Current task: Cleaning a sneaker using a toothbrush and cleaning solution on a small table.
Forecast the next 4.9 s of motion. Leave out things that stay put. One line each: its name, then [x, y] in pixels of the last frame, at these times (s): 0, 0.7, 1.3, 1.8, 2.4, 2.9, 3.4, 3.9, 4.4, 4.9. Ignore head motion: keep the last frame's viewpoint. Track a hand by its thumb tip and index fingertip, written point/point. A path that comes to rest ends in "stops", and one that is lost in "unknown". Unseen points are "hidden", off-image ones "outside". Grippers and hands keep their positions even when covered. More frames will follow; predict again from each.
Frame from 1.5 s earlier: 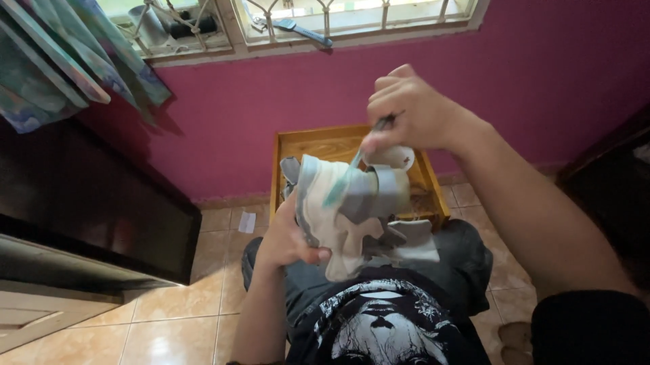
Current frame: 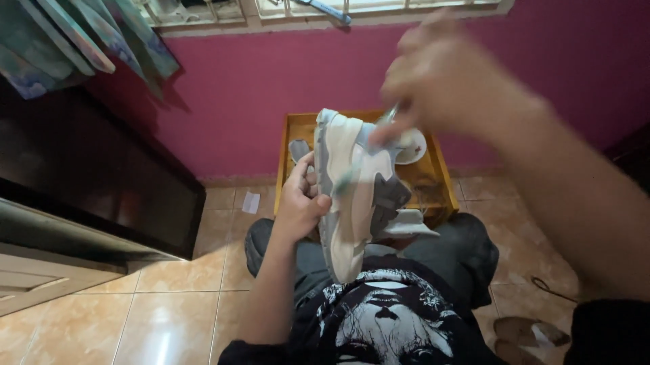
white and gray sneaker: [355, 191] [340, 185] [311, 151] [305, 157] [316, 168] [314, 168] [312, 171] [310, 179] [322, 178] [313, 149]
teal toothbrush: [368, 150] [357, 144] [348, 145] [344, 156] [341, 121] [356, 160] [358, 169] [373, 132] [360, 128] [361, 154]
left hand: [328, 198]/[324, 152] [306, 179]/[300, 149] [295, 172]/[275, 148] [280, 161]/[272, 143] [278, 161]/[276, 144] [276, 160]/[279, 142] [276, 162]/[277, 139] [273, 173]/[287, 139] [289, 178]/[279, 142] [277, 141]/[276, 123]
right hand: [375, 149]/[404, 108] [364, 142]/[408, 105] [357, 143]/[395, 117] [348, 151]/[375, 124] [350, 120]/[386, 100] [366, 146]/[393, 131] [357, 167]/[392, 150] [384, 129]/[412, 121] [367, 126]/[403, 116] [367, 156]/[405, 135]

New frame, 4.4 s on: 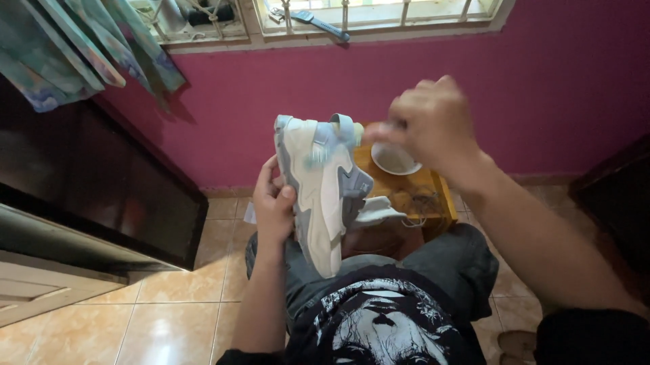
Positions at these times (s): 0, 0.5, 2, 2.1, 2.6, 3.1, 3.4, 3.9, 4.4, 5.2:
white and gray sneaker: [321, 188] [312, 160] [341, 119] [347, 123] [354, 118] [356, 119] [374, 141] [375, 155] [389, 164] [356, 136]
teal toothbrush: [357, 140] [359, 165] [373, 176] [376, 168] [378, 144] [373, 152] [404, 85] [398, 152] [472, 54] [426, 173]
left hand: [288, 187]/[280, 154] [276, 152]/[277, 135] [297, 95]/[313, 104] [305, 99]/[318, 110] [313, 86]/[322, 107] [322, 88]/[340, 89] [342, 124]/[347, 101] [351, 151]/[349, 111] [365, 205]/[347, 132] [317, 194]/[306, 163]
right hand: [364, 138]/[398, 128] [365, 167]/[401, 147] [376, 185]/[397, 140] [374, 161]/[399, 124] [379, 151]/[409, 111] [382, 156]/[415, 112] [425, 75]/[458, 63] [405, 157]/[435, 125] [480, 77]/[477, 90] [454, 160]/[446, 175]

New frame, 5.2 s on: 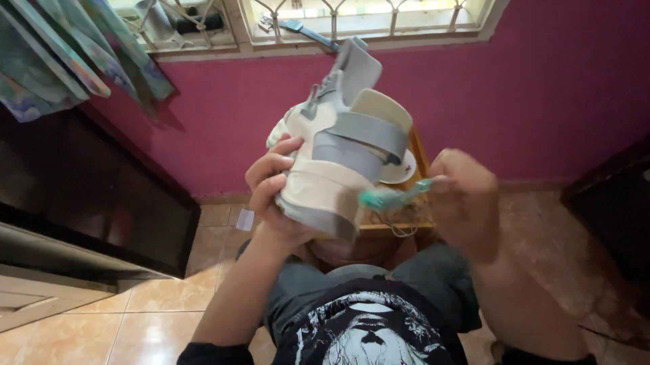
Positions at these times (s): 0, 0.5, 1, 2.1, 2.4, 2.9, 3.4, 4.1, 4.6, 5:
white and gray sneaker: [335, 157] [301, 152] [288, 151] [276, 141] [270, 147] [270, 137] [261, 131] [261, 131] [253, 129] [251, 129]
teal toothbrush: [411, 191] [355, 190] [349, 193] [352, 186] [370, 181] [356, 185] [373, 167] [363, 157] [390, 148] [388, 156]
left hand: [293, 218]/[284, 184] [302, 202]/[281, 204] [287, 204]/[277, 214] [299, 205]/[291, 202] [302, 204]/[289, 205] [294, 191]/[293, 191] [300, 188]/[302, 184] [300, 190]/[304, 186] [301, 180]/[303, 182] [304, 180]/[310, 185]
right hand: [438, 180]/[432, 192] [380, 194]/[401, 192] [380, 191]/[398, 190] [375, 183]/[393, 184] [391, 176]/[405, 182] [376, 173]/[394, 188] [396, 162]/[406, 171] [384, 153]/[394, 162] [409, 140]/[418, 162] [405, 150]/[420, 166]

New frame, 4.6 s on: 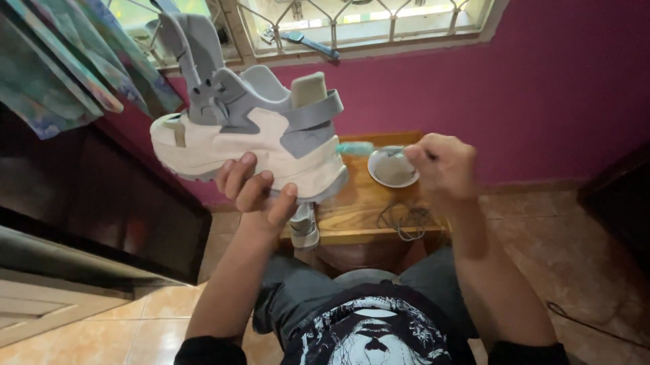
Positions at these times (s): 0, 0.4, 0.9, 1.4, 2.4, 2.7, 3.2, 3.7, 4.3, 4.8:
white and gray sneaker: [251, 137] [248, 137] [287, 146] [313, 125] [284, 169] [273, 170] [280, 175] [283, 175] [283, 172] [293, 173]
teal toothbrush: [388, 151] [386, 159] [437, 137] [468, 129] [377, 203] [383, 201] [375, 215] [390, 206] [396, 198] [388, 204]
left hand: [299, 185]/[301, 186] [302, 184]/[307, 189] [328, 191]/[324, 190] [358, 185]/[363, 186] [301, 195]/[300, 179] [294, 197]/[290, 179] [316, 198]/[294, 180] [306, 200]/[302, 181] [305, 200]/[306, 183] [318, 196]/[306, 182]
right hand: [406, 143]/[416, 164] [402, 153]/[418, 168] [426, 159]/[413, 176] [395, 154]/[414, 152] [388, 209]/[391, 210] [394, 205]/[396, 207] [385, 216]/[389, 220] [402, 205]/[403, 213] [404, 201]/[409, 207] [397, 204]/[399, 216]

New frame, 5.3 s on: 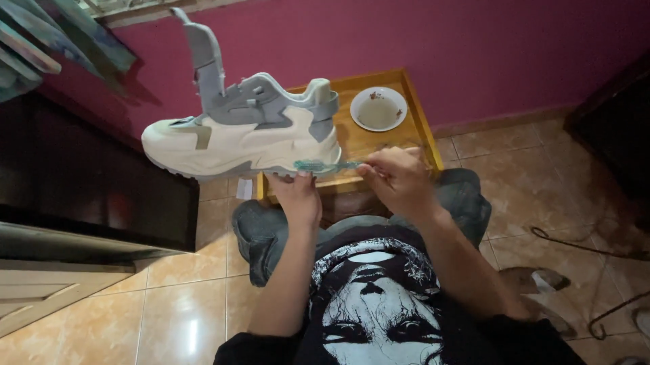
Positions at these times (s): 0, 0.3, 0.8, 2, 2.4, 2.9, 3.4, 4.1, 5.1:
white and gray sneaker: [246, 132] [257, 132] [253, 135] [251, 139] [242, 138] [251, 140] [245, 144] [258, 133] [247, 149]
teal toothbrush: [345, 165] [342, 171] [355, 161] [374, 147] [376, 143] [349, 164] [377, 143] [369, 151] [360, 154]
left hand: [307, 137]/[262, 149] [299, 160]/[276, 150] [277, 159]/[277, 139] [296, 159]/[276, 142] [319, 156]/[255, 156] [332, 168]/[295, 178] [327, 159]/[256, 161] [315, 162]/[285, 144] [341, 142]/[286, 152]
right hand: [359, 167]/[365, 170] [357, 172]/[362, 177] [365, 163]/[369, 168] [382, 149]/[380, 162] [388, 143]/[393, 152] [360, 163]/[369, 167] [386, 146]/[389, 154] [377, 152]/[384, 157] [373, 156]/[378, 160]

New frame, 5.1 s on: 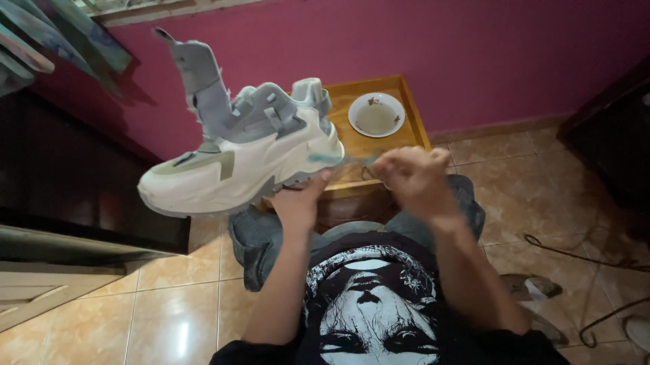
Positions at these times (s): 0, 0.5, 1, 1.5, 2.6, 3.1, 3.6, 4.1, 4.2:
teal toothbrush: [361, 160] [386, 148] [370, 157] [376, 153] [353, 155] [326, 176] [351, 155] [344, 159] [360, 153]
left hand: [343, 149]/[285, 157] [343, 161]/[303, 168] [351, 170]/[326, 180] [325, 154]/[306, 169] [295, 151]/[274, 170] [282, 151]/[272, 162] [292, 149]/[255, 166] [291, 158]/[256, 168] [288, 157]/[250, 165]
right hand: [374, 163]/[378, 167] [403, 151]/[403, 153] [376, 161]/[381, 166] [385, 157]/[389, 166] [366, 166]/[369, 173] [341, 190]/[342, 195] [368, 167]/[367, 173] [361, 174]/[360, 174] [374, 160]/[377, 169]

